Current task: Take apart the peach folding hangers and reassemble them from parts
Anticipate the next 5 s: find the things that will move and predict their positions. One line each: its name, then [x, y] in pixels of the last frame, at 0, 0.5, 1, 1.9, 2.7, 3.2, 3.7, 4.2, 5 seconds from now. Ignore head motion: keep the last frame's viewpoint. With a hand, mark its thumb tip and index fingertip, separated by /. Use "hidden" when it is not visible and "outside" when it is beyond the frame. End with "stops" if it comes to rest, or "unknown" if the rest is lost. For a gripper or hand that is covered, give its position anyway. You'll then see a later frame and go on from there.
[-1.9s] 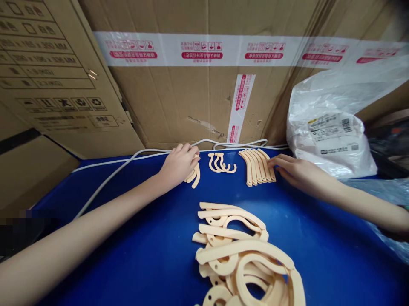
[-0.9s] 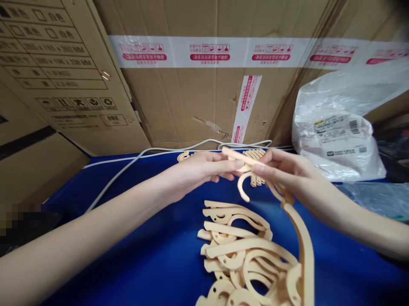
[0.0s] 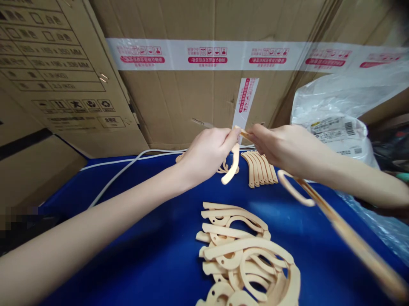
peach folding hanger: [302, 184] [315, 160] [225, 131] hidden [237, 148] [242, 141] [278, 159] [244, 135] [230, 151]
peach hanger clip: [233, 166] [190, 162] hidden hidden hidden hidden hidden hidden hidden
peach hanger arm: hidden hidden hidden [279, 170] [274, 169] [269, 168] stops
peach hanger hook: hidden hidden hidden hidden [221, 169] [220, 159] [218, 151] hidden hidden
left hand: [243, 130]/[233, 152] [201, 153]/[192, 154] [229, 151]/[231, 145] [226, 130]/[219, 149] [227, 146]/[227, 144] [222, 145]/[211, 159] [218, 153]/[216, 166] [225, 147]/[228, 167] [223, 160]/[223, 169]
right hand: [253, 143]/[254, 149] [257, 134]/[250, 142] [261, 139]/[265, 133] [269, 153]/[273, 154] [233, 151]/[234, 165] [248, 142]/[241, 143] [252, 131]/[246, 144] [267, 126]/[272, 124] [241, 158]/[234, 153]

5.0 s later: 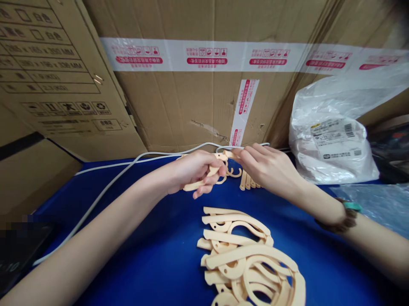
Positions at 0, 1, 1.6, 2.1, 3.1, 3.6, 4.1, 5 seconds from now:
peach folding hanger: [231, 155] [274, 154] [276, 170] [272, 169] hidden hidden hidden hidden
peach folding hanger: [280, 256] [280, 256] [280, 256] [280, 256] [274, 193] [269, 163] [265, 141] [225, 143]
peach hanger clip: [203, 178] [194, 166] [192, 175] [192, 176] hidden hidden hidden hidden
peach hanger clip: hidden hidden hidden hidden [216, 170] [196, 159] hidden hidden
left hand: [225, 165]/[224, 175] [200, 157]/[198, 161] [204, 167]/[204, 164] [205, 167]/[203, 161] [218, 139]/[213, 155] [202, 147]/[193, 159] [215, 139]/[217, 158] [228, 174]/[237, 164]
right hand: [242, 161]/[234, 156] [276, 151]/[274, 151] [282, 170]/[276, 172] [262, 211]/[255, 205] [237, 151]/[237, 155] unknown

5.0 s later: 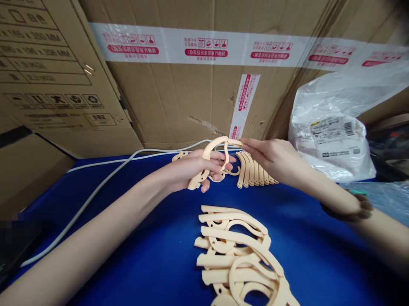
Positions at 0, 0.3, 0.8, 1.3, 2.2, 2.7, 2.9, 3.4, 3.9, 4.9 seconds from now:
peach folding hanger: [224, 140] [223, 141] [227, 166] [226, 181] [222, 150] [226, 159] [242, 146] [266, 156] [250, 134] [264, 132]
peach hanger arm: hidden hidden [265, 155] [245, 162] [245, 168] hidden hidden hidden hidden hidden
peach hanger hook: hidden hidden hidden hidden hidden [211, 163] [213, 160] [224, 143] [223, 151] [221, 166]
peach hanger clip: hidden hidden hidden hidden hidden hidden hidden hidden [215, 169] [196, 164]
left hand: [227, 172]/[236, 162] [225, 169]/[229, 163] [208, 171]/[227, 164] [212, 179]/[227, 176] [231, 149]/[220, 160] [222, 143]/[218, 153] [220, 137]/[218, 149] [223, 148]/[219, 163] [231, 143]/[231, 161] [198, 152]/[194, 156]
right hand: [244, 148]/[238, 145] [243, 145]/[237, 153] [256, 142]/[254, 150] [245, 155]/[243, 153] [244, 156]/[245, 158] [230, 150]/[230, 169] [236, 145]/[240, 159] [250, 134]/[243, 146] [268, 124]/[273, 121] [257, 132]/[258, 134]

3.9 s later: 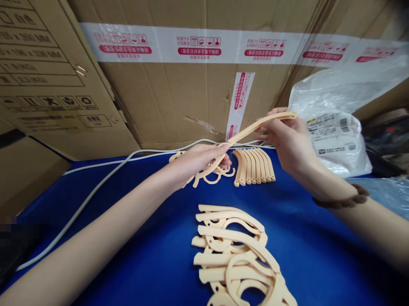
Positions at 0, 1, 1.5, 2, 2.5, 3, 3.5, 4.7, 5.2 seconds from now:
peach folding hanger: [246, 133] [260, 130] [248, 162] [249, 163] [248, 163] hidden hidden hidden hidden
peach folding hanger: [261, 249] [261, 249] [261, 249] [261, 249] [261, 249] [261, 249] [261, 249] [276, 205] [291, 155]
peach hanger hook: [219, 150] [218, 165] hidden hidden hidden hidden hidden hidden hidden
peach hanger clip: [211, 168] [192, 164] hidden hidden hidden hidden hidden hidden hidden
peach hanger clip: hidden hidden hidden hidden hidden hidden hidden [205, 169] [181, 159]
left hand: [226, 142]/[227, 159] [194, 151]/[190, 155] [235, 194]/[235, 164] [238, 187]/[243, 163] [239, 185]/[242, 166] [241, 187]/[243, 164] [240, 188]/[242, 162] [220, 135]/[209, 156] [183, 154]/[177, 161]
right hand: [262, 121]/[267, 118] [252, 130]/[253, 132] [256, 171]/[251, 170] [256, 172]/[248, 171] [253, 172]/[245, 170] [272, 160]/[273, 160] [268, 165]/[268, 164] [236, 150]/[240, 162] [252, 132]/[241, 144]

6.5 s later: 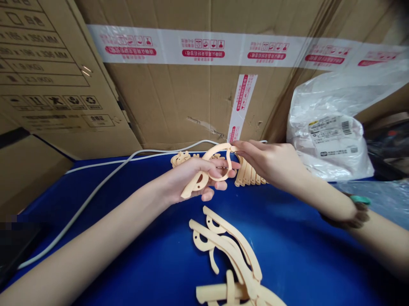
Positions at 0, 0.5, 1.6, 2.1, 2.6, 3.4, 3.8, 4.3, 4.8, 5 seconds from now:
peach folding hanger: [225, 147] [220, 159] [241, 153] [241, 153] [245, 149] [253, 141] [270, 151] [258, 137] [241, 134] [240, 141]
peach hanger hook: hidden hidden hidden hidden hidden [229, 159] [227, 149] [226, 165] stops
peach hanger clip: hidden hidden hidden hidden hidden hidden hidden hidden [212, 157] [225, 152]
left hand: [223, 178]/[240, 167] [217, 185]/[229, 167] [242, 170]/[251, 159] [239, 173]/[249, 159] unknown

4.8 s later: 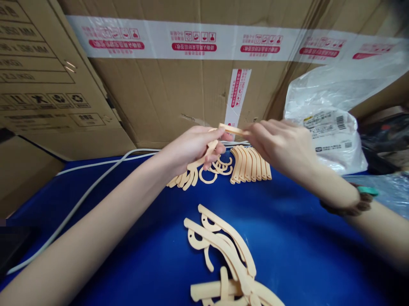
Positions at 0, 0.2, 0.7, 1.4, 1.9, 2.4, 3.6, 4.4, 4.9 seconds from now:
peach folding hanger: [235, 131] [235, 139] [265, 129] [250, 160] [249, 160] [248, 161] hidden hidden hidden
peach folding hanger: [226, 250] [226, 250] [226, 250] [226, 250] [226, 250] [226, 250] [226, 250] [238, 247] [273, 191]
peach hanger clip: [206, 155] [218, 150] [189, 161] hidden hidden hidden hidden hidden hidden
left hand: [226, 127]/[231, 138] [234, 134]/[233, 152] [196, 148]/[193, 156] [243, 186]/[244, 161] [244, 184]/[246, 164] [242, 186]/[241, 160] [242, 187]/[242, 161] [238, 161]/[239, 150] [231, 170]/[230, 168]
right hand: [250, 135]/[249, 137] [247, 147]/[241, 151] [259, 131]/[257, 133] [264, 168]/[253, 168] [261, 170]/[251, 167] [259, 173]/[248, 167] [265, 166]/[264, 160] [234, 239]/[241, 236] [244, 169]/[249, 161]

